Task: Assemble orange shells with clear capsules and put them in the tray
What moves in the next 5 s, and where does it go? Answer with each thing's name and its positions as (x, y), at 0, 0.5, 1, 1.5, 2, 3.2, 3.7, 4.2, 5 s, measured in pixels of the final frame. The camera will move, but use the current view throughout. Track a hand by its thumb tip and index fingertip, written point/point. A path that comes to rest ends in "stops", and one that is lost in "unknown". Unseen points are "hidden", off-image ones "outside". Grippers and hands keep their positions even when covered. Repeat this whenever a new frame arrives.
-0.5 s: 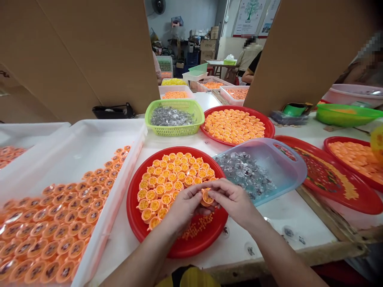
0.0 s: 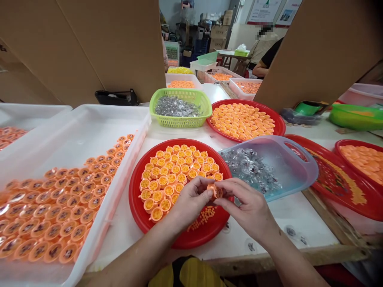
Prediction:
orange plastic shell: (217, 191) (217, 193) (216, 195) (218, 196) (216, 193) (182, 155) hidden hidden hidden
clear capsule: (218, 191) (217, 193) (217, 194) (219, 195) (217, 193) (182, 154) hidden hidden hidden
left hand: (219, 190)/(216, 186) (219, 190)/(216, 187) (219, 191)/(216, 190) (219, 192)/(217, 191) (221, 194)/(218, 190) (182, 152)/(179, 149) (131, 124)/(130, 125) (135, 109)/(132, 112) (210, 190)/(213, 184)

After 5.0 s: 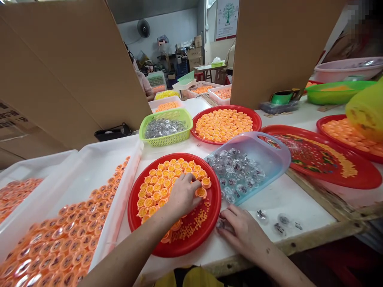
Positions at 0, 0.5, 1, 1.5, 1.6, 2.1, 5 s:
orange plastic shell: (201, 192) (197, 193) (195, 195) (198, 200) (197, 200) (195, 202) hidden
clear capsule: hidden (230, 215) (225, 210) (198, 199) (198, 200) (195, 201) hidden
left hand: (199, 196)/(201, 190) (196, 199)/(198, 192) (200, 203)/(197, 195) (202, 210)/(209, 195) (201, 208)/(208, 198) (190, 198)/(194, 197) (137, 173)/(140, 172)
right hand: (224, 227)/(221, 224) (232, 219)/(225, 210) (227, 213)/(222, 204) (205, 203)/(193, 200) (203, 203)/(192, 198) (200, 205)/(193, 195) (226, 223)/(224, 227)

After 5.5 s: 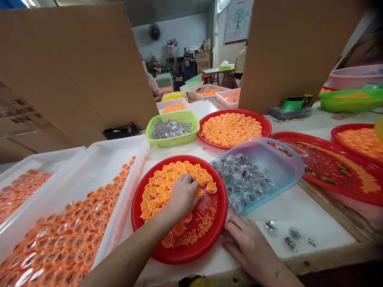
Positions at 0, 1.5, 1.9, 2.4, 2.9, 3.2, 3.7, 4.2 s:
orange plastic shell: (198, 191) (190, 197) (196, 203) (193, 203) (194, 203) (196, 202) stops
clear capsule: hidden hidden (213, 190) (196, 198) (195, 202) (197, 203) stops
left hand: (198, 195)/(198, 190) (191, 195)/(194, 190) (195, 198)/(200, 193) (194, 197)/(198, 193) (196, 200)/(201, 195) (195, 201)/(199, 193) (198, 203)/(199, 197) (198, 204)/(199, 198)
right hand: (228, 240)/(223, 235) (245, 241)/(245, 245) (218, 197)/(212, 190) (202, 203)/(197, 201) (200, 206)/(196, 197) (201, 204)/(195, 198) (203, 207)/(197, 198) (204, 206)/(198, 200)

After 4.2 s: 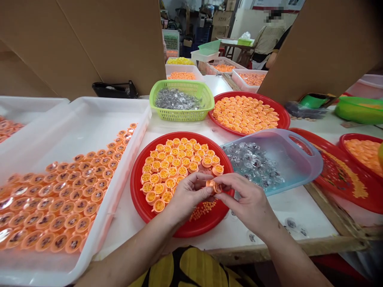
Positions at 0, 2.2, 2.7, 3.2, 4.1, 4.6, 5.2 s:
orange plastic shell: hidden (191, 193) (191, 193) (193, 191) (195, 176) (201, 183) (213, 189)
clear capsule: hidden hidden hidden (241, 209) (245, 209) (241, 203) (215, 190)
left hand: (216, 188)/(213, 181) (52, 157)/(47, 161) (104, 141)/(105, 136) (196, 197)/(190, 192) (202, 183)/(201, 169) (214, 188)/(210, 177) (217, 187)/(215, 181)

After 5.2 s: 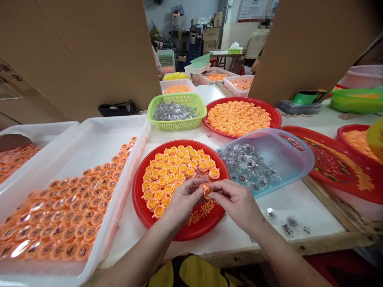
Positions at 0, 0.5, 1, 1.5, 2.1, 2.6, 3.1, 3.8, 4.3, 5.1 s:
orange plastic shell: (207, 191) (204, 191) (203, 191) (202, 191) (204, 192) (97, 158) hidden hidden hidden hidden
clear capsule: (208, 191) (203, 191) (202, 191) (201, 190) (203, 191) (96, 157) hidden hidden hidden hidden
orange plastic shell: (190, 172) (190, 172) (190, 172) (190, 172) (190, 172) (190, 172) (190, 172) (193, 176) (198, 185) (204, 189)
left hand: (209, 188)/(208, 183) (204, 188)/(203, 185) (207, 192)/(206, 184) (207, 192)/(205, 187) (206, 196)/(206, 188) (104, 154)/(98, 153) (107, 155)/(107, 155) (192, 177)/(192, 173) (202, 190)/(203, 183) (211, 196)/(209, 186)
right hand: (211, 193)/(207, 188) (208, 195)/(202, 186) (210, 194)/(202, 185) (206, 196)/(202, 184) (206, 198)/(206, 189) unknown

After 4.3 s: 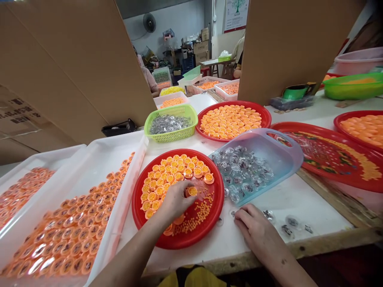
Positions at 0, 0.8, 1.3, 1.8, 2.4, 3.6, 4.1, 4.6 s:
orange plastic shell: (191, 191) (195, 195) (194, 197) (194, 200) (190, 200) (140, 162) hidden hidden
clear capsule: (235, 214) (240, 214) (196, 196) (197, 199) (192, 199) (143, 161) hidden hidden
left hand: (195, 196)/(196, 189) (201, 201)/(201, 191) (201, 203)/(200, 191) (198, 205)/(202, 195) (199, 204)/(201, 196) (141, 162)/(141, 160) (114, 165)/(114, 168) (115, 162)/(114, 161)
right hand: (238, 218)/(236, 222) (241, 214)/(237, 207) (201, 195)/(197, 192) (201, 202)/(192, 198) (202, 200)/(192, 196) unknown

